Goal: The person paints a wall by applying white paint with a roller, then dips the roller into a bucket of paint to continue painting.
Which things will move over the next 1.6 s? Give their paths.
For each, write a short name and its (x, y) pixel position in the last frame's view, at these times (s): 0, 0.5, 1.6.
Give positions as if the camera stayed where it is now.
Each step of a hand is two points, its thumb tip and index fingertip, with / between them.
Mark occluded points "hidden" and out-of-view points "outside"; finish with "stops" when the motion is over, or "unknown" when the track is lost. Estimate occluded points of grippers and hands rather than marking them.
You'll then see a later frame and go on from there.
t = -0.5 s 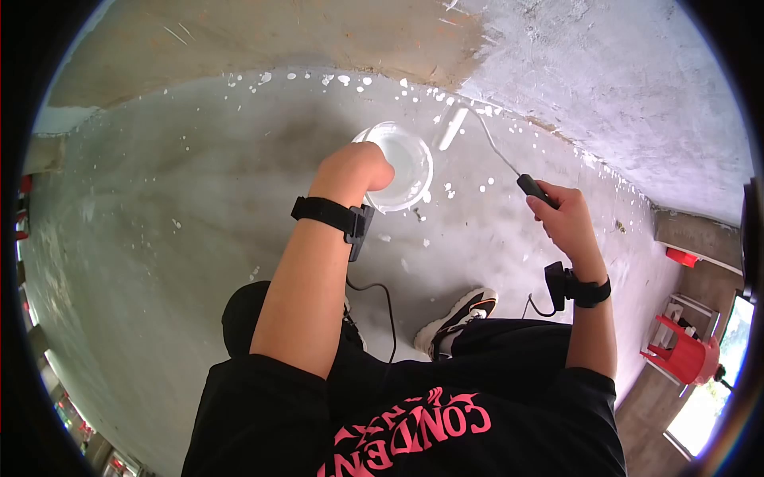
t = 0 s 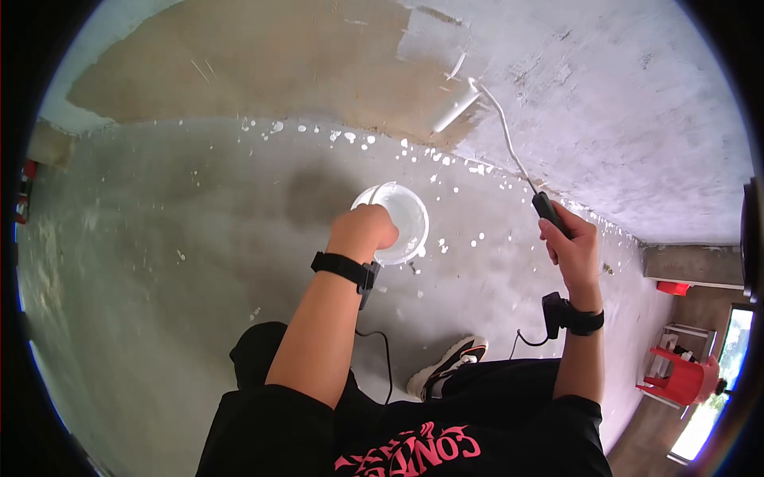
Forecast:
paint roller with black handle: (509, 141) (534, 110) (461, 71)
right hand: (542, 223)/(540, 207) (556, 184)/(564, 171) (500, 146)/(509, 132)

